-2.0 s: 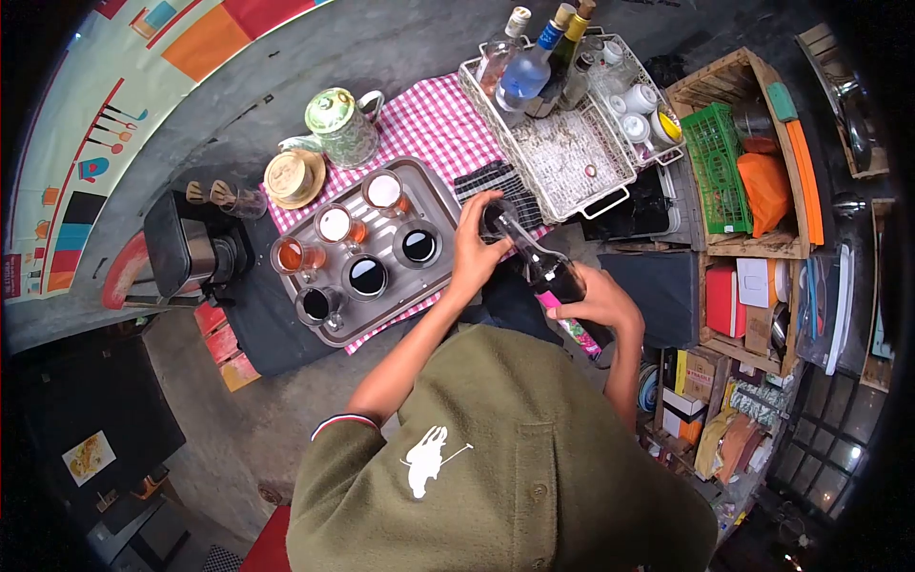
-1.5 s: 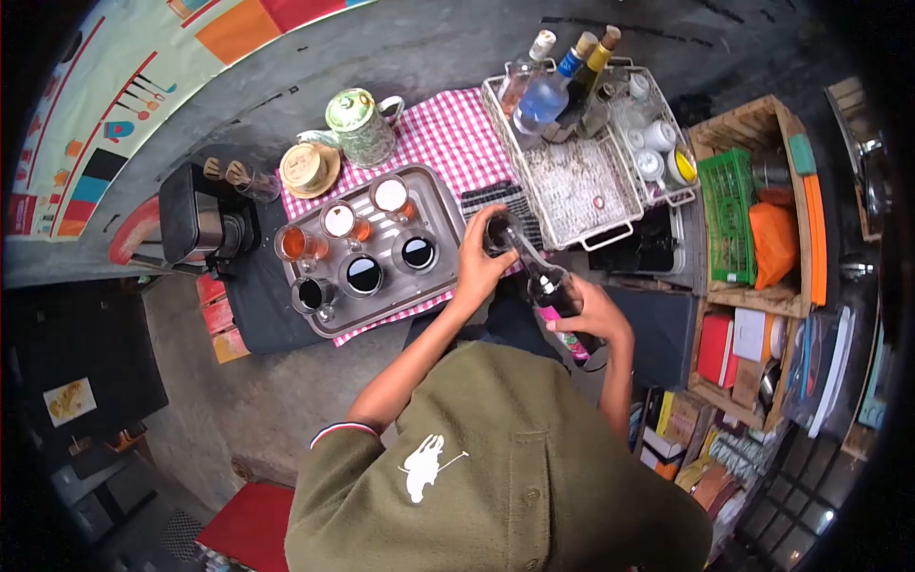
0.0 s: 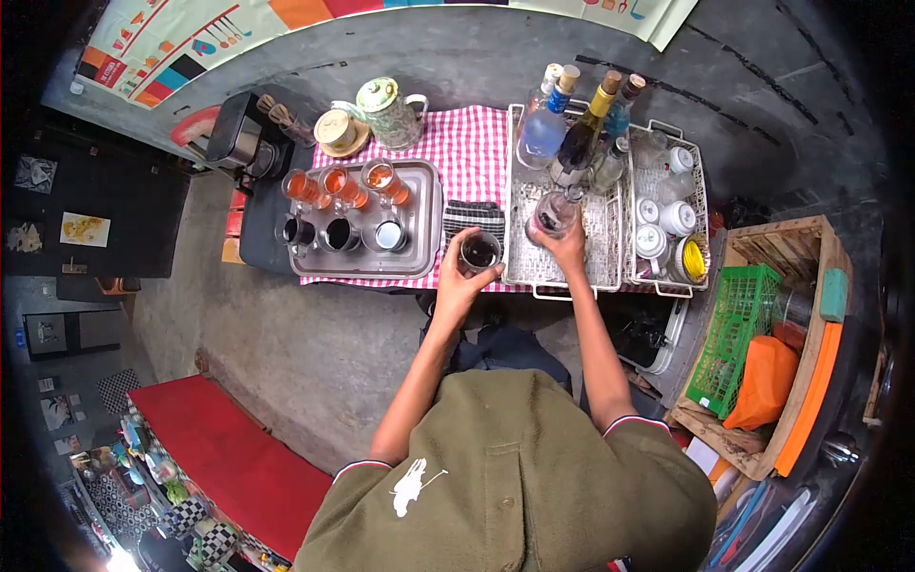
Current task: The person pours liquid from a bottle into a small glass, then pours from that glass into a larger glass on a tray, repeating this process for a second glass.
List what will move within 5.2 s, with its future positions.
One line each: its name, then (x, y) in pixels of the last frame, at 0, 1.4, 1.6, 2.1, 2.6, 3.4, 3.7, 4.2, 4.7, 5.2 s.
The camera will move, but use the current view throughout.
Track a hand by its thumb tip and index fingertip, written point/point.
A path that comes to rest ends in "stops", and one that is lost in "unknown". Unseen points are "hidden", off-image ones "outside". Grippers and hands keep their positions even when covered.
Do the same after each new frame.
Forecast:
small clear glass: (479, 253) (464, 261) (442, 258) (415, 229) (408, 237) (397, 226) (371, 226) (364, 234) (363, 237) (334, 234)
larger round glass of dark drink: (390, 236) (390, 236) (390, 236) (390, 236) (389, 234) (382, 243) (373, 241) (371, 239) (365, 242) (348, 238)
left hand: (501, 269)/(480, 230) (483, 283)/(460, 236) (460, 276)/(436, 230) (399, 256)/(361, 214) (394, 254)/(366, 214) (394, 255)/(355, 230) (388, 260)/(345, 221) (387, 260)/(341, 219) (382, 261)/(334, 221) (360, 262)/(315, 216)
right hand: (529, 230)/(561, 200) (461, 281)/(469, 236) (434, 277)/(445, 234) (399, 245)/(415, 208) (391, 249)/(415, 216) (385, 247)/(400, 207) (364, 253)/(372, 205) (361, 264)/(356, 210) (355, 262)/(358, 213) (329, 259)/(332, 210)

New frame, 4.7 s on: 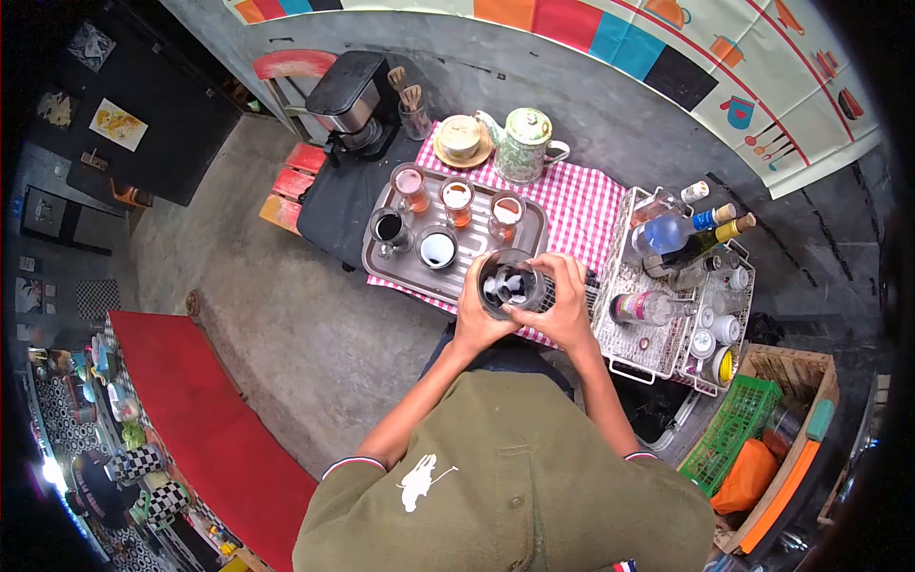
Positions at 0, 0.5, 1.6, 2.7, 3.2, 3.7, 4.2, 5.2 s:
small clear glass: (529, 289) (504, 276) (495, 264) hidden (498, 266) stops
larger round glass of dark drink: (503, 283) (486, 273) (483, 260) (491, 266) (490, 263) (490, 263) (486, 262) (486, 270)
left hand: (527, 313)/(487, 253) (504, 307)/(469, 241) (496, 297)/(472, 229) (504, 300)/(479, 232) (502, 299)/(479, 231) (504, 299)/(479, 230) (498, 296)/(474, 228) (498, 305)/(474, 234)
right hand: (509, 309)/(533, 263) (486, 298)/(510, 250) (480, 285)/(499, 238) unknown

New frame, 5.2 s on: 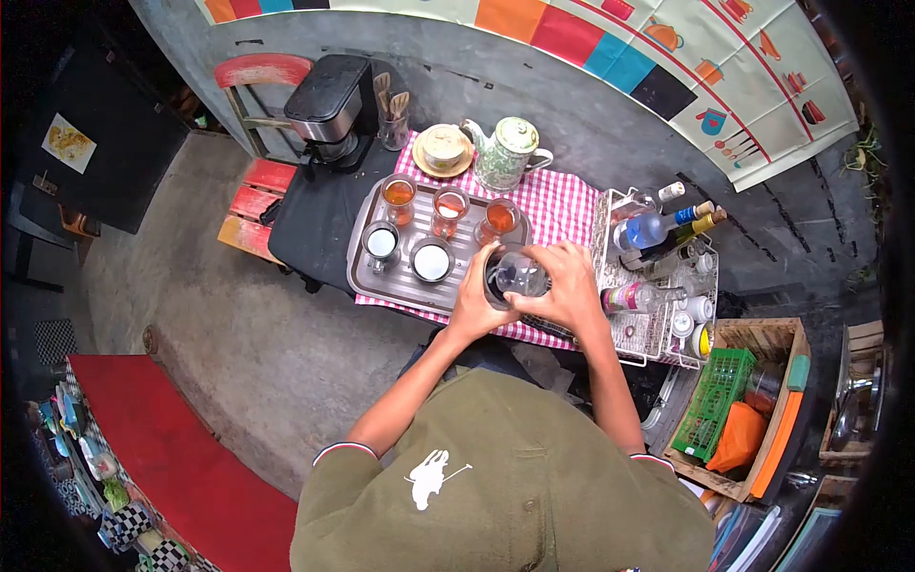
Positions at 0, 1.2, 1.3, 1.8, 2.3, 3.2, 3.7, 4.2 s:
small clear glass: (525, 276) (538, 255) (545, 254) (540, 268) (546, 280) stops
larger round glass of dark drink: (506, 277) (508, 269) (505, 267) (490, 275) stops
left hand: (522, 310)/(494, 242) (529, 298)/(493, 234) (525, 295)/(492, 236) (505, 300)/(478, 248) (497, 299)/(473, 247) (496, 294)/(490, 247) (502, 284)/(502, 250) (501, 284)/(502, 247)
right hand: (509, 301)/(529, 256) (532, 265)/(542, 246) (538, 266)/(545, 247) (530, 282)/(545, 259) (536, 293)/(550, 274) stops

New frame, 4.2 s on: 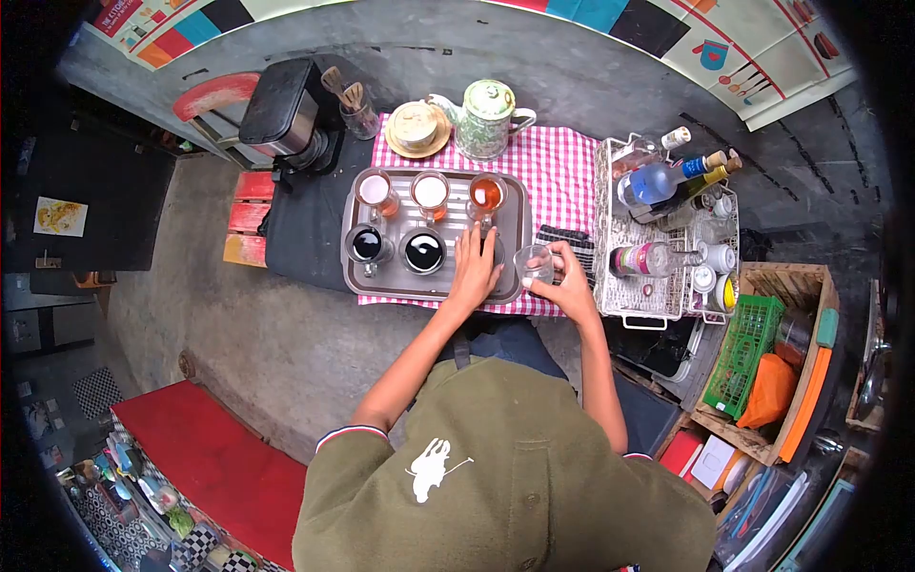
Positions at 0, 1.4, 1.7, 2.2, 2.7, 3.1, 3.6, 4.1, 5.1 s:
clear bottle with pink label: (646, 259) (646, 259) (646, 259) (646, 259) (646, 259) (645, 259) (643, 250) (660, 261) (653, 295)
small clear glass: (536, 265) (563, 266) (592, 271) (628, 269) (629, 252) (628, 250) (636, 254) (625, 254) (617, 256)
left hand: (499, 265)/(492, 227) (523, 275)/(510, 234) (599, 305)/(576, 253) (640, 287)/(617, 248) (639, 271)/(626, 230) (637, 270)/(627, 230) (653, 270)/(635, 234) (632, 276)/(623, 234) (628, 273)/(616, 232)
right hand: (525, 283)/(542, 255) (557, 289)/(564, 252) (595, 296)/(593, 252) (637, 295)/(635, 248) (686, 274)/(698, 245) (639, 288)/(657, 237) (628, 269)/(646, 240) (652, 280)/(661, 251) (657, 324)/(658, 286)

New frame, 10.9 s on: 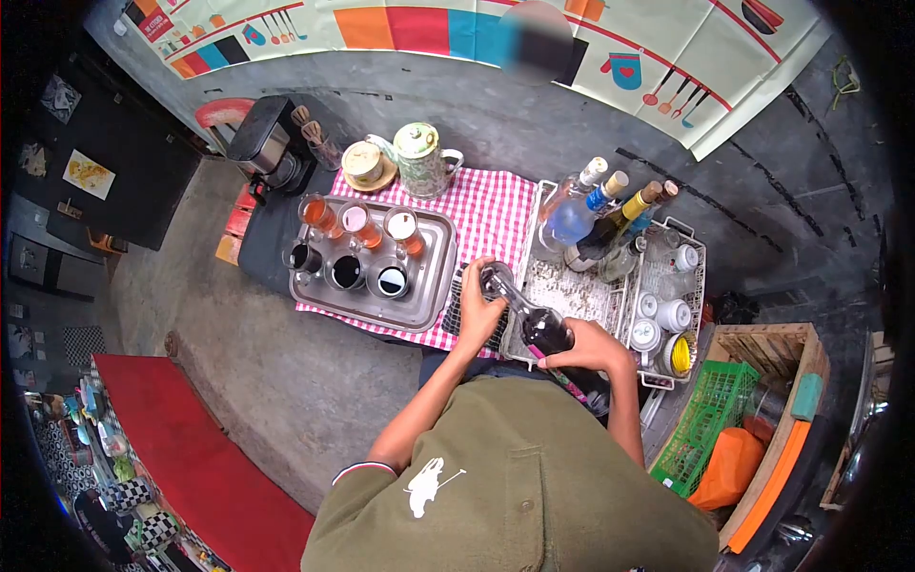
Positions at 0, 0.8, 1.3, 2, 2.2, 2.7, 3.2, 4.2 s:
clear bottle with pink label: (548, 335) (550, 331) (547, 328) (556, 313) (564, 306) (559, 284) stops
small clear glass: (495, 280) (496, 279) (493, 276) (494, 265) (494, 267) (484, 272) (486, 278) (469, 294)
left hand: (502, 297)/(489, 261) (502, 297)/(492, 260) (501, 294)/(490, 257) (513, 281)/(494, 242) (513, 283)/(491, 244) (505, 288)/(484, 249) (507, 293)/(485, 255) (488, 315)/(469, 270)
right hand: (542, 366)/(559, 339) (544, 365)/(566, 339) (543, 362)/(567, 337) (548, 346)/(560, 308) (550, 336)/(563, 295) (540, 301)/(564, 265) (538, 301)/(570, 267) (479, 324)/(490, 271)

